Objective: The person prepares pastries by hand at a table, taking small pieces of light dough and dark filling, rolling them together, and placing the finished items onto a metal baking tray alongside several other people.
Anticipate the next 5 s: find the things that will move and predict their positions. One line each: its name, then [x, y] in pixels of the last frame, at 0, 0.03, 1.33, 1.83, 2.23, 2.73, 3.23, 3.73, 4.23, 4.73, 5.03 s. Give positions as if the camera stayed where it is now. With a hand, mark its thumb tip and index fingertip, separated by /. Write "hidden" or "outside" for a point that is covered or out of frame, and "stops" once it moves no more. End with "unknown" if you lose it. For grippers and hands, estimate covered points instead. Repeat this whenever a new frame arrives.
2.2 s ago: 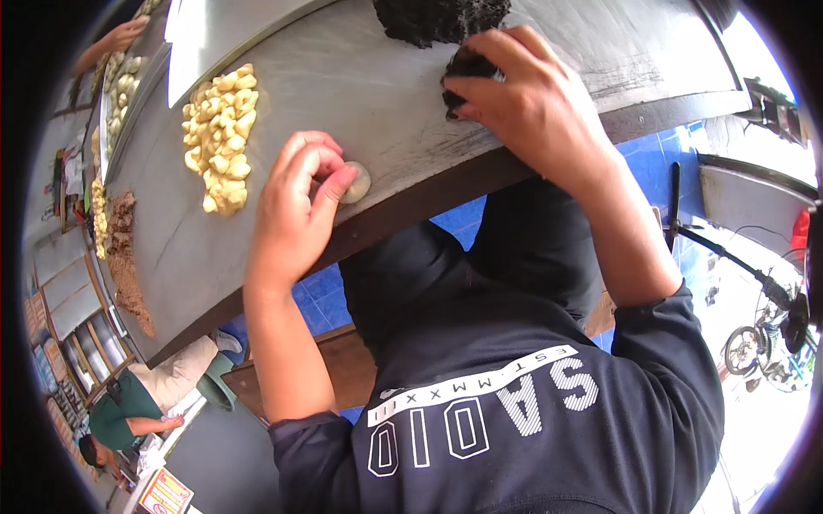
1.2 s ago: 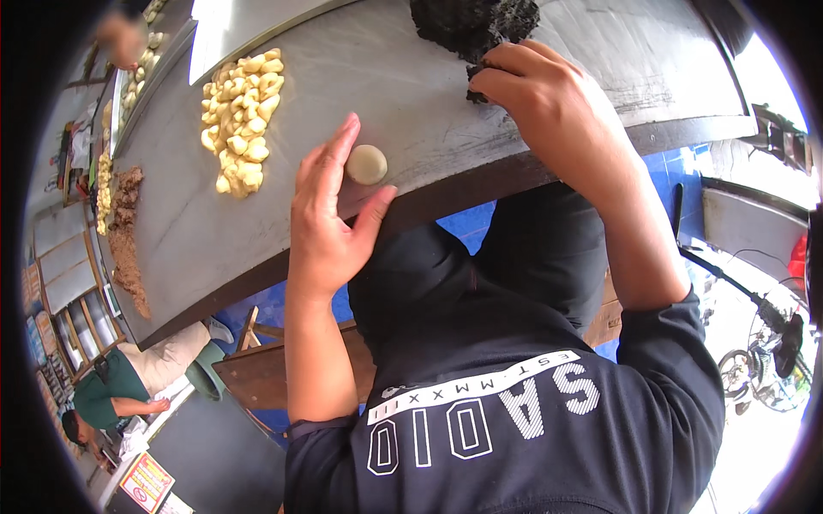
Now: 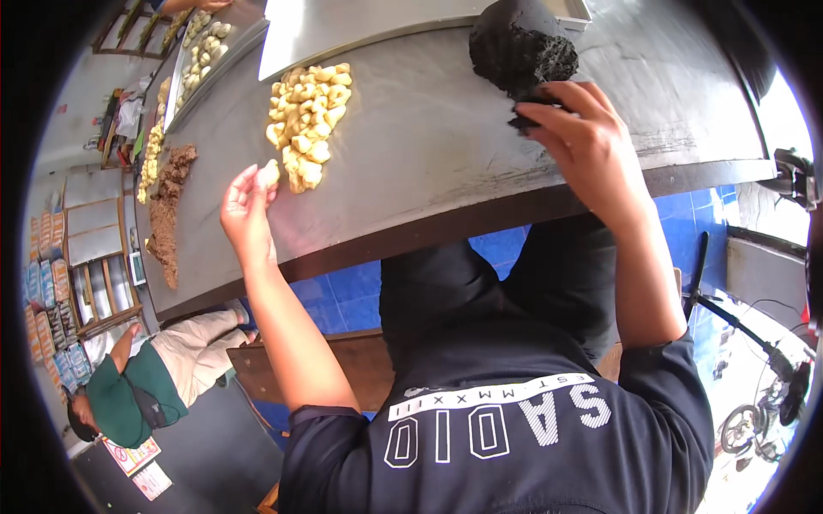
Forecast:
light dough piece: [269, 173] [269, 169] [304, 166] [405, 174] hidden hidden hidden hidden [351, 162] [377, 176] hidden
dark filling portion: [530, 112] [518, 110] [526, 135] [516, 128] [521, 118] [517, 132] [524, 121] [537, 139] [413, 214] [527, 132] [526, 136]
left hand: [260, 175]/[256, 166] [259, 172]/[256, 163] [292, 179]/[285, 160] [412, 184]/[408, 169] [420, 187]/[402, 182] [386, 173]/[381, 163] [421, 187]/[411, 180] [407, 167]/[400, 152] [361, 154]/[366, 138] [393, 171]/[390, 161] [416, 178]/[407, 176]
right hand: [534, 136]/[518, 119] [526, 136]/[509, 119] [381, 142]/[378, 121] [519, 157]/[518, 146] [532, 139]/[530, 126] [514, 148]/[520, 134] [524, 136]/[535, 130] [536, 150]/[539, 131] [434, 254]/[416, 235] [528, 152]/[524, 124] [526, 157]/[523, 126]

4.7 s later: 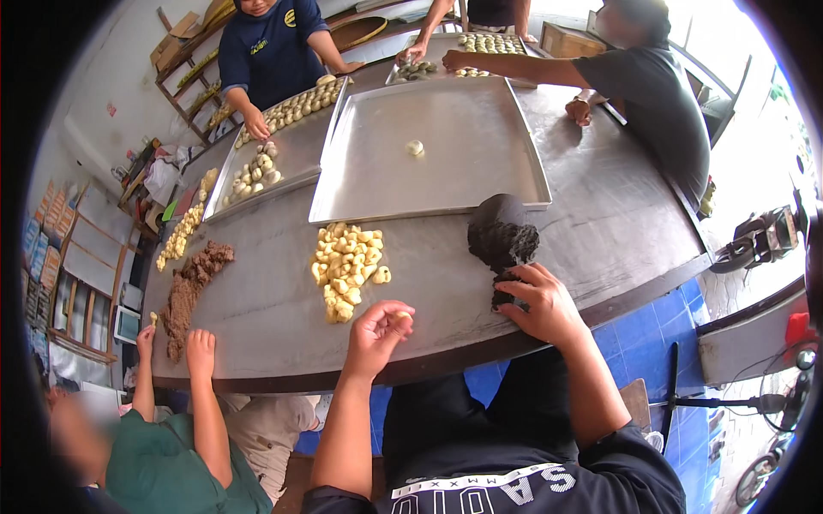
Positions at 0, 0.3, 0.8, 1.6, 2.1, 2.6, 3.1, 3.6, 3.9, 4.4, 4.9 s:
light dough piece: [401, 319] hidden hidden [415, 322] hidden hidden hidden [418, 335] [414, 323] [438, 302] [426, 336]
dark filling portion: [504, 293] [503, 296] [501, 298] [504, 297] [495, 294] [508, 293] [513, 294] [498, 299] [468, 289] [445, 310] [432, 337]
left hand: [410, 317]/[408, 310] [425, 325]/[419, 323] [422, 318]/[414, 314] [422, 324]/[418, 315] [423, 336]/[419, 317] [462, 260]/[450, 266] [473, 274]/[460, 280] [441, 262]/[445, 270] [401, 320]/[393, 319] [421, 308]/[412, 284] [459, 343]/[437, 324]
right hand: [504, 307]/[503, 288] [503, 311]/[502, 289] [502, 312]/[498, 289] [504, 308]/[504, 297] [500, 300]/[503, 296] [511, 298]/[515, 287] [513, 295]/[517, 283] [505, 305]/[501, 286] [484, 299]/[474, 282] [461, 321]/[452, 306] [450, 354]/[436, 337]

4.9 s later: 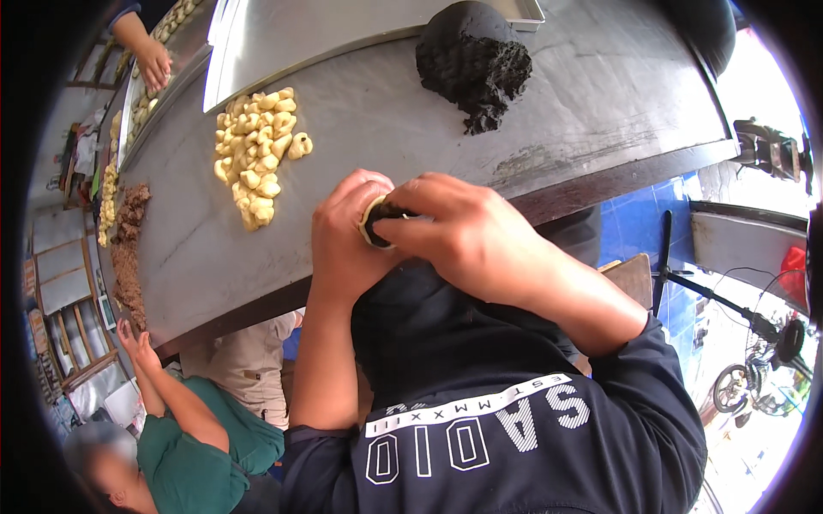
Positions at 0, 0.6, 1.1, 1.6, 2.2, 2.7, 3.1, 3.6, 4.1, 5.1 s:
light dough piece: [374, 222] [402, 252] [387, 210] [357, 211] [381, 214] [367, 206] [390, 220] [399, 228] [348, 224] hidden
dark filling portion: [383, 222] [402, 252] [386, 204] [359, 197] [366, 198] [371, 199] [391, 216] [398, 224] [351, 218] hidden
dark filling portion: hidden hidden hidden hidden hidden hidden hidden hidden [476, 112] [451, 119]
left hand: [426, 221]/[390, 198] [450, 273]/[411, 234] [402, 213]/[405, 191] [372, 179]/[388, 194] [377, 172]/[385, 189] [413, 200]/[394, 192] [451, 246]/[399, 211] [447, 241]/[407, 223] [385, 210]/[371, 223] [385, 207]/[385, 188]
right hand: [413, 245]/[388, 225] [414, 229]/[378, 177] [483, 147]/[477, 134] [477, 152]/[464, 136] [476, 150]/[465, 133] [477, 172]/[468, 165] [440, 201]/[434, 187] [442, 190]/[433, 158] [488, 130]/[484, 124] [467, 145]/[464, 136]

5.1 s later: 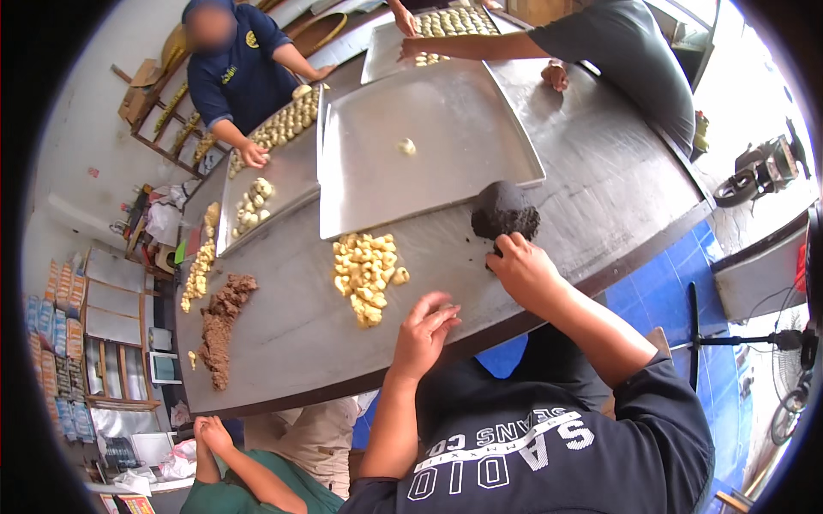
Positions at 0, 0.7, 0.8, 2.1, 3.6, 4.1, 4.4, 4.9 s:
dark filling portion: [494, 258] [493, 264] [484, 259] [497, 277] [502, 263] [504, 281] [511, 276] [511, 277]
left hand: [456, 318]/[456, 306] [459, 327]/[450, 284] [459, 327]/[450, 288] [452, 315]/[440, 290] [443, 318]/[434, 317] [446, 285]/[437, 289] [446, 325]/[440, 309] [460, 322]/[440, 286]
right hand: [505, 275]/[503, 269] [501, 275]/[491, 258] [496, 275]/[486, 263] [510, 286]/[498, 283] [516, 282]/[508, 274] [516, 288]/[501, 278] [517, 287]/[507, 273] [515, 291]/[512, 276]

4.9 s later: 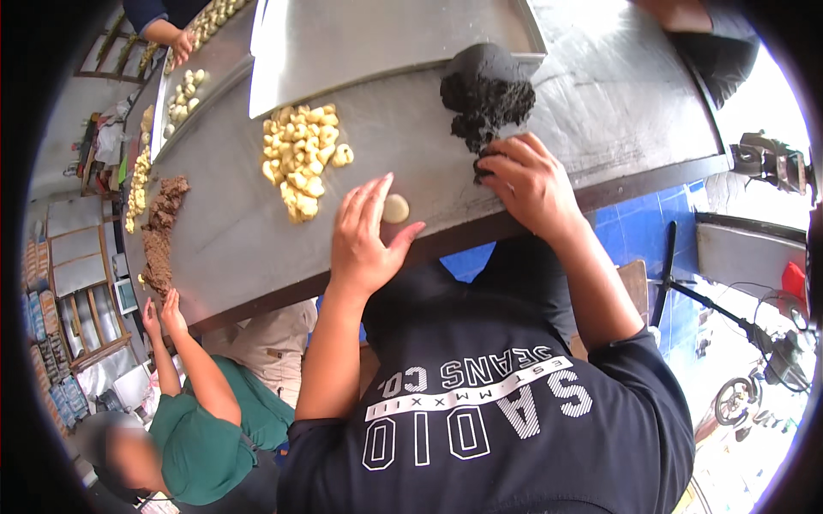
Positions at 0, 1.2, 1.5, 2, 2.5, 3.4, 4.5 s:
light dough piece with dark speck: [342, 155] hidden hidden [382, 205] [401, 203] [400, 201] [412, 232]
dark filling portion: [485, 166] [490, 160] [481, 160] [474, 154] [492, 160] [432, 198] [414, 233]
left hand: [413, 217]/[389, 170] [410, 192]/[403, 176] [410, 202]/[404, 190] [403, 223]/[396, 201] [449, 141]/[431, 155] [383, 197]/[376, 182] [458, 254]/[421, 217]
right hand: [488, 184]/[487, 165] [491, 175]/[487, 157] [482, 169]/[484, 156] [488, 172]/[486, 161] [500, 173]/[495, 155] [443, 214]/[431, 192] [416, 225]/[395, 187]

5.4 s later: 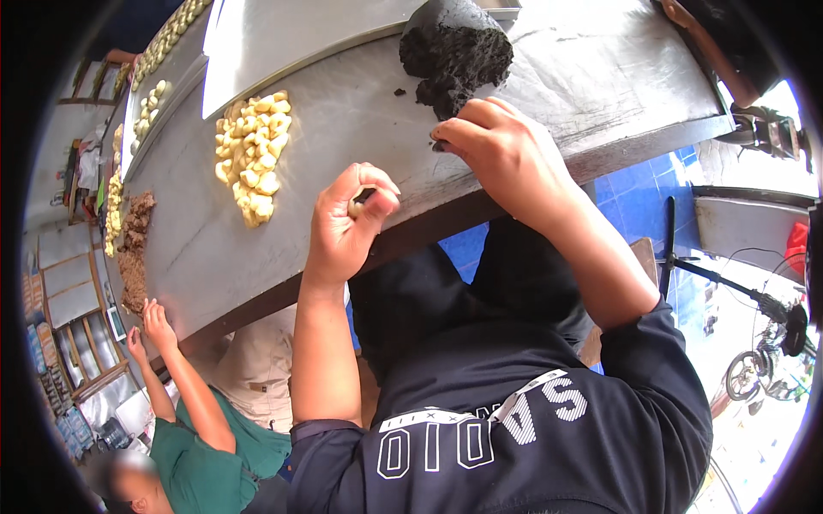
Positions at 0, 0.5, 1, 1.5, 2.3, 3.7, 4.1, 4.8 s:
light dough piece with dark speck: [361, 206] [376, 202] [393, 226] [352, 210] hidden [372, 209] [375, 210] hidden
dark filling portion: [364, 198] [376, 201] [391, 223] [351, 207] hidden hidden hidden hidden
dark filling portion: [440, 143] [392, 140] [409, 161] [439, 124] [451, 81] [477, 104] [458, 101] [471, 116]
left hand: [397, 186]/[393, 195] [433, 220]/[385, 194] [441, 237]/[396, 211] [408, 214]/[373, 218] [362, 191]/[366, 214] [383, 225]/[361, 179] [375, 201]/[360, 203] [259, 175]/[245, 153]
right hand: [459, 147]/[450, 139] [416, 136]/[408, 133] [404, 207]/[400, 163] [459, 126]/[448, 116] [467, 94]/[455, 77] [496, 119]/[466, 99] [484, 130]/[459, 116] [479, 143]/[468, 122]

